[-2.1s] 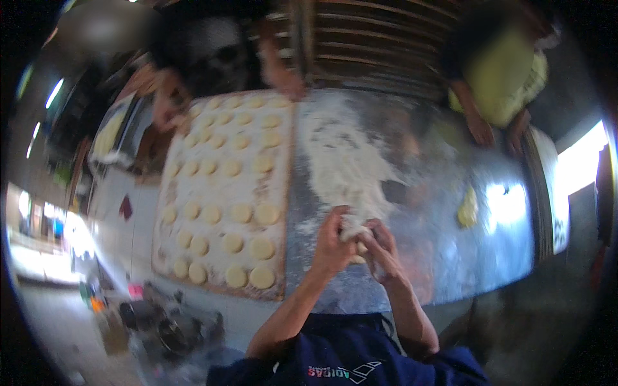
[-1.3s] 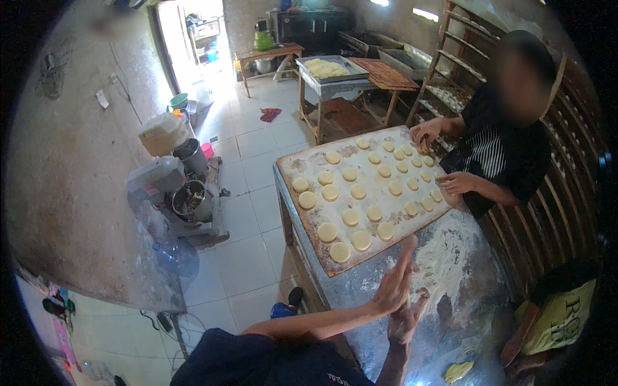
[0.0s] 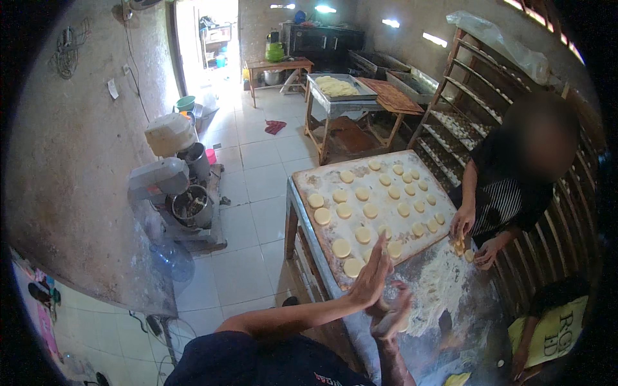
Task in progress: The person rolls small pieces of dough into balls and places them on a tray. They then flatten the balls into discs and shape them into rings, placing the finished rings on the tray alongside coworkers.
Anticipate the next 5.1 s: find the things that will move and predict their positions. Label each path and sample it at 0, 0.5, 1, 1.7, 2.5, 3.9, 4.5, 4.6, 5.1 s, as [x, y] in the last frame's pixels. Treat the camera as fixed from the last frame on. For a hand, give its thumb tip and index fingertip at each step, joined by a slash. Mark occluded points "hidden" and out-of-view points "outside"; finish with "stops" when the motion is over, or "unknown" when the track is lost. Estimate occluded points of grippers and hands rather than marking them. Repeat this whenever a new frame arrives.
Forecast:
dough piece: [377, 272] [353, 242] [331, 211] [309, 179] stops
dough piece: [347, 177] [347, 177] [347, 177] [347, 177] [412, 298] [420, 314] [379, 252] [372, 242] [352, 201]
left hand: [387, 265]/[385, 238] [349, 222]/[345, 198] [325, 191]/[321, 170] [306, 172]/[302, 163] [411, 291]/[418, 282] [421, 296]/[430, 273] [383, 242]/[392, 221] [372, 225]/[377, 205] [345, 186]/[349, 165]
right hand: [418, 291]/[401, 278] [361, 236]/[362, 230] [330, 194]/[328, 192] [348, 173]/[354, 170] [423, 316]/[438, 316] [424, 326]/[426, 314] [405, 249]/[386, 249] [390, 230]/[373, 231] [345, 183]/[348, 183]

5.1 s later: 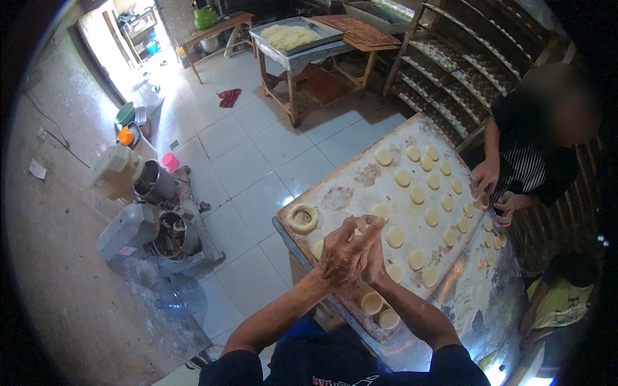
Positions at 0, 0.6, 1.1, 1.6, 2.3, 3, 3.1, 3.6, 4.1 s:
dough piece: [376, 247] [332, 182] [335, 187] stops
dough piece: [319, 249] hidden hidden [392, 269] [463, 346] [453, 332] [451, 340] [435, 356] hidden
dough piece: hidden hidden [352, 237] [429, 320] stops
left hand: [365, 238]/[368, 212] [322, 170]/[318, 155] [326, 224]/[318, 214] [397, 275]/[395, 265] [462, 352]/[474, 324] [454, 319]/[457, 293] [451, 321]/[454, 299] [432, 344]/[434, 327] [410, 303]/[415, 286]
right hand: [363, 229]/[361, 213] [345, 170]/[352, 154] [353, 229]/[362, 220] [442, 313]/[453, 307] [466, 350]/[463, 344] [449, 340]/[465, 326] [447, 350]/[459, 328] [456, 345]/[441, 335] [403, 309]/[403, 281]

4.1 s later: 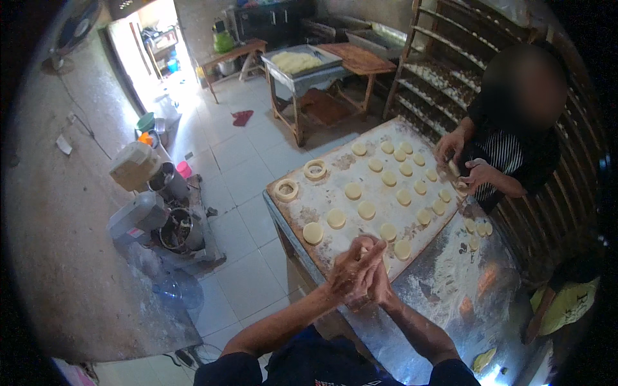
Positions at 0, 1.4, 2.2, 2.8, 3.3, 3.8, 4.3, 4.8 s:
dough piece: [313, 233] [442, 297] [450, 319] [431, 315] [421, 339] [367, 288] [315, 236] [301, 214]
dough piece: [335, 218] [446, 322] hidden hidden [450, 325] [450, 325] hidden hidden
left hand: [371, 252]/[369, 225] [437, 294]/[443, 284] [439, 316]/[465, 287] [423, 284]/[416, 259] [423, 318]/[422, 291] [378, 282]/[371, 257] [306, 222]/[304, 209] [297, 208]/[284, 201]
right hand: [365, 258]/[366, 235] [447, 320]/[458, 315] [444, 319]/[458, 316] [446, 319]/[448, 297] [458, 334]/[434, 318] [412, 292]/[389, 282] [311, 218]/[313, 205] [402, 250]/[410, 237]

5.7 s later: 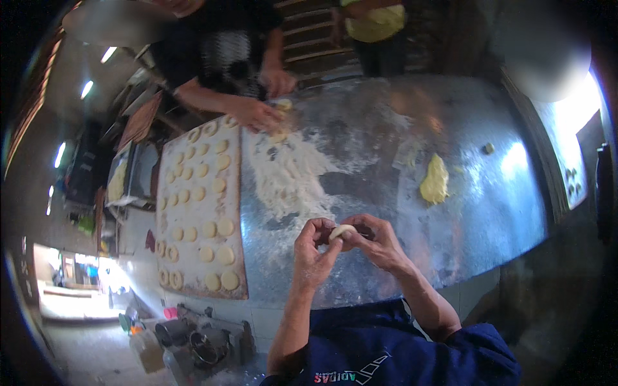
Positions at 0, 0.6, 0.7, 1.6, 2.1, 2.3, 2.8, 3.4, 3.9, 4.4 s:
dough piece: [342, 233] [301, 227] [294, 226] [287, 272] [241, 282] [221, 290] [190, 284] stops
dough piece: [337, 237] [337, 237] [337, 237] [337, 237] [337, 237] [337, 237] [337, 237] [337, 237] [357, 246] [346, 255]
left hand: [342, 233]/[330, 225] [296, 245]/[280, 204] [279, 244]/[275, 206] [271, 285]/[233, 279] [217, 281]/[203, 274] [202, 286]/[185, 282] [180, 289]/[173, 290] [281, 253]/[269, 248] [358, 245]/[353, 234] [324, 243]/[305, 200]
right hand: [346, 232]/[341, 224] [312, 230]/[305, 205] [304, 234]/[302, 194] [300, 241]/[283, 250] [227, 266]/[232, 263] [208, 280]/[207, 272] [182, 261]/[171, 246] [391, 239]/[387, 236] [380, 245]/[374, 239] [341, 254]/[345, 242]

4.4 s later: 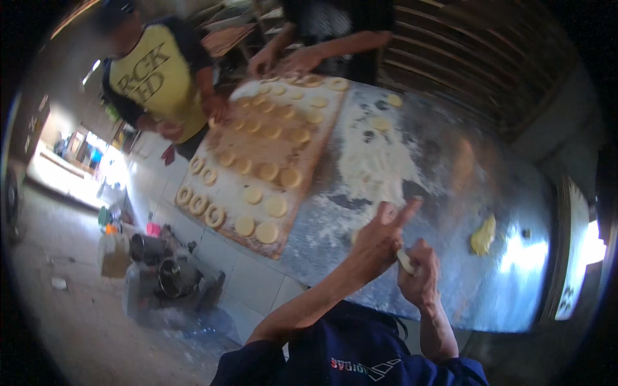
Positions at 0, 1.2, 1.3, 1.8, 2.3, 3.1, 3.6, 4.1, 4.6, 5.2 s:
dough piece: [405, 261] [342, 237] [323, 233] [250, 216] [224, 189] stops
dough piece: [245, 226] [245, 226] [245, 226] [245, 226] [245, 226] [360, 208] [383, 257] [304, 324] [232, 367] hidden
dough piece: [253, 195] [253, 195] [253, 195] [253, 195] [253, 195] [397, 243] hidden hidden hidden hidden
left hand: [393, 241]/[405, 195] [321, 238]/[298, 213] [306, 238]/[289, 214] [243, 216]/[237, 195] [221, 190]/[209, 177] [354, 214]/[348, 199] [388, 262]/[373, 232] [293, 296]/[261, 273] [210, 358]/[191, 356] [221, 354]/[196, 360]
right hand: [397, 258]/[410, 249] [351, 229]/[342, 226] [329, 228]/[323, 221] [251, 213]/[246, 199] [257, 177]/[258, 161] [400, 235]/[412, 225] [385, 258]/[381, 249] [268, 335]/[260, 312] [240, 381]/[230, 363] [240, 355]/[229, 336]

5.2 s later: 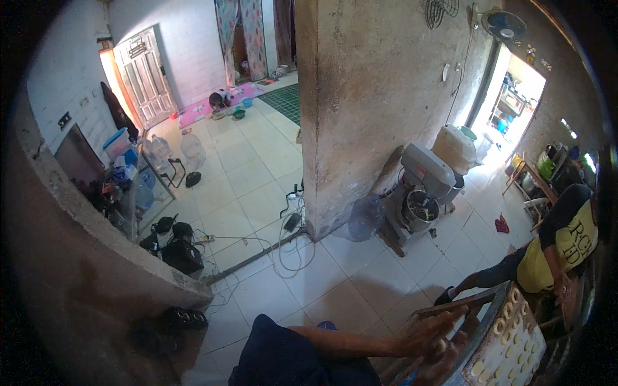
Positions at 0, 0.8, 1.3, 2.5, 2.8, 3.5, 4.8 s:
dough piece: hidden hidden [460, 353] [489, 345] stops
dough piece: [477, 368] [477, 368] [477, 368] [458, 373] outside outside hidden
dough piece: [484, 375] [484, 375] [484, 375] outside outside stops
left hand: [452, 327]/[462, 303] [471, 306]/[482, 287] [458, 352]/[470, 339] [456, 378]/[468, 376] outside outside outside
right hand: [436, 337]/[446, 328] [440, 307]/[449, 297] [462, 354]/[470, 352] outside outside outside outside

